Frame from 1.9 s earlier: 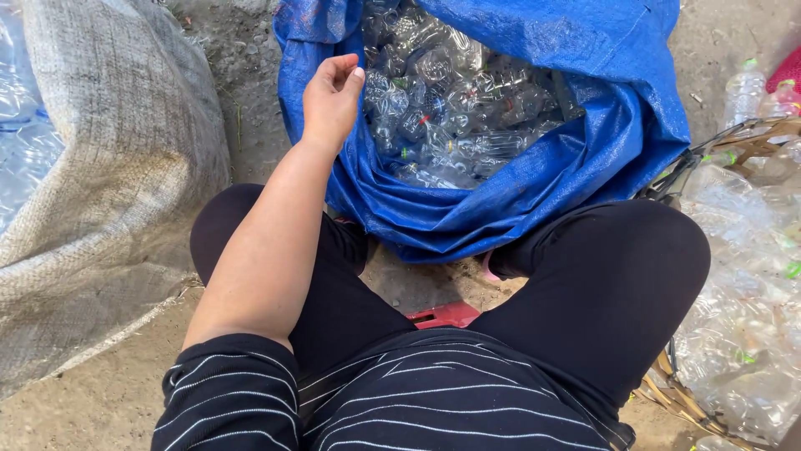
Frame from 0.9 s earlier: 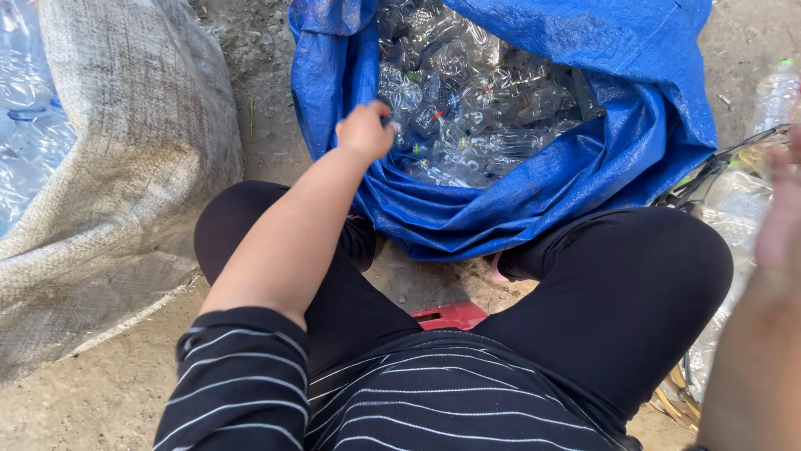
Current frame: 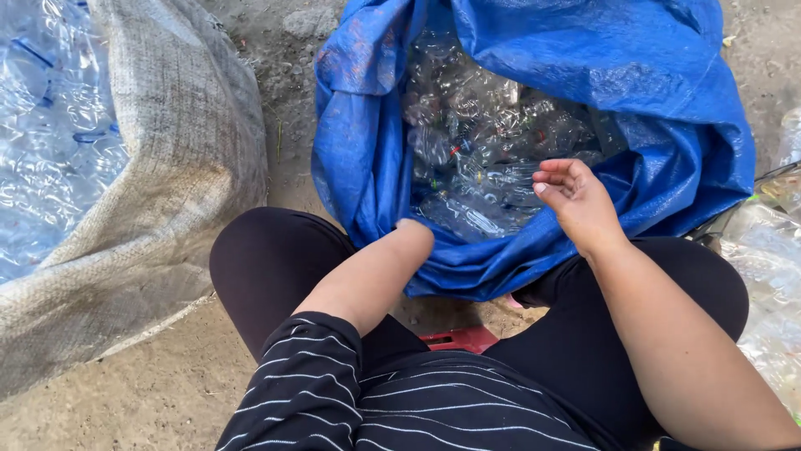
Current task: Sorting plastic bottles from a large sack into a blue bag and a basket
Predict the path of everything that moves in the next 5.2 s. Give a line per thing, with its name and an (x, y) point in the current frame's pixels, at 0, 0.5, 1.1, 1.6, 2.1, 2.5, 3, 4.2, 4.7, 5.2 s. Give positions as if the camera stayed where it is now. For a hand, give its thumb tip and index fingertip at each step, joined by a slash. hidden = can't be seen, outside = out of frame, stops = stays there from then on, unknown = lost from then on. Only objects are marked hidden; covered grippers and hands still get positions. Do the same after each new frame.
blue tarp bag: (531, 144) (522, 131) (517, 135) (524, 136) (512, 132) (489, 125) (493, 132) (503, 123) (505, 119) (503, 126)
left hand: (414, 218)/(406, 215) (419, 162)/(401, 145) (392, 121)/(392, 113) (354, 127)/(354, 118) (385, 133)/(366, 108) (399, 131)/(390, 108) (421, 131)/(413, 118) (420, 145)/(408, 130) (419, 142)/(407, 127) (398, 117)/(386, 111)
right hand: (536, 190)/(543, 166) (541, 198)/(546, 174) (532, 202)/(532, 184) (533, 205)/(533, 190) (516, 156)/(511, 131) (574, 6)/outside outside (416, 85)/(435, 80) (434, 77)/(448, 77) (427, 123)/(438, 114)

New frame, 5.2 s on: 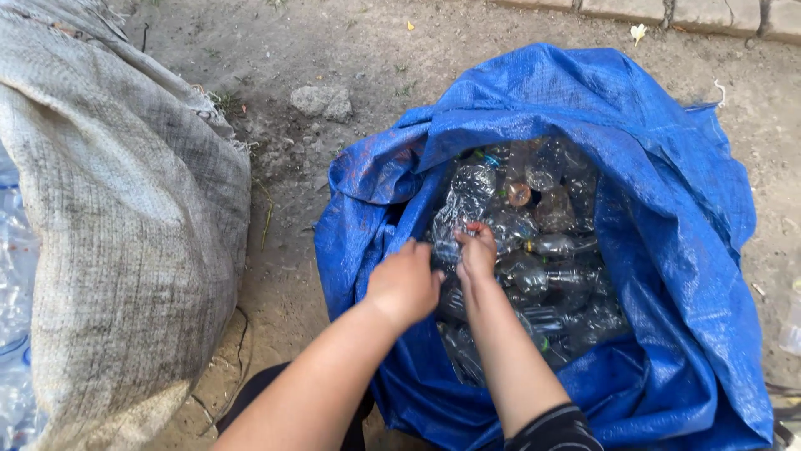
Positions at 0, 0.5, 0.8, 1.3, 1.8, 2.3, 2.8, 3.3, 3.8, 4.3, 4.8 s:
clear bottle with light blue neck ring: (466, 207) (416, 216) (405, 222) (408, 230) (356, 176) (346, 163) (331, 151) (333, 147) (333, 148) (296, 147) (300, 143)
crushed clear bottle with dark blue neck ring: hidden hidden (490, 236) (445, 231) (396, 208) (401, 197) (392, 192) (389, 189) (391, 194) (362, 183) (361, 177)
left hand: (437, 277)/(422, 257) (417, 233)/(404, 223) (410, 227)/(401, 213) (407, 220)/(391, 221) (385, 223)/(361, 197) (386, 214)/(359, 187) (384, 201)/(357, 183) (381, 202)/(355, 182) (381, 205)/(356, 182) (355, 198)/(324, 181) (355, 199)/(327, 176)
right hand: (456, 233)/(470, 226) (462, 240)/(481, 228) (516, 228)/(523, 219) (466, 285)/(479, 285) (441, 258)/(457, 241) (441, 183)/(452, 176) (440, 163)/(463, 157) (435, 165)/(453, 162) (447, 149)/(457, 148) (458, 186)/(464, 187) (434, 226)/(445, 222)

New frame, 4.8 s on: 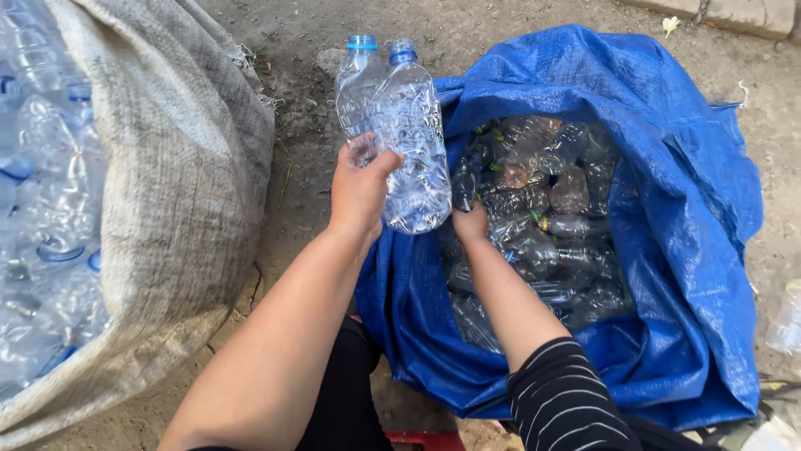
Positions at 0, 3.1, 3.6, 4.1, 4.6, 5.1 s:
right hand: (453, 211)/(463, 208) (600, 300)/(576, 296) (645, 282)/(617, 281) (581, 258)/(585, 258) (483, 226)/(503, 200) (482, 267)/(473, 267)

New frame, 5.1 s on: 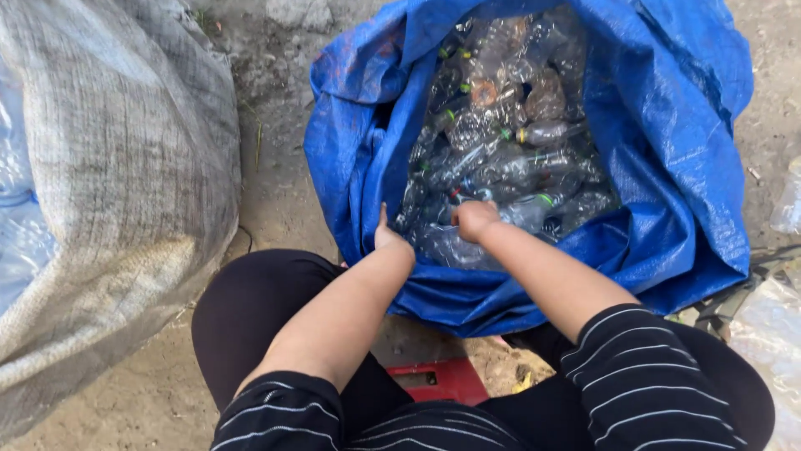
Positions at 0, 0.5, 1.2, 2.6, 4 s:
small clear bottle with blue neck: hidden (428, 201) (431, 174) (428, 175) (434, 189)
left hand: (411, 255)/(407, 241) (439, 258)/(433, 208) (422, 197)/(415, 188) (425, 194)/(414, 182) (429, 192)/(422, 154)
right hand: (463, 227)/(455, 228) (488, 234)/(484, 229) (571, 183)/(582, 169) (535, 182)/(542, 195) (524, 237)/(540, 209)

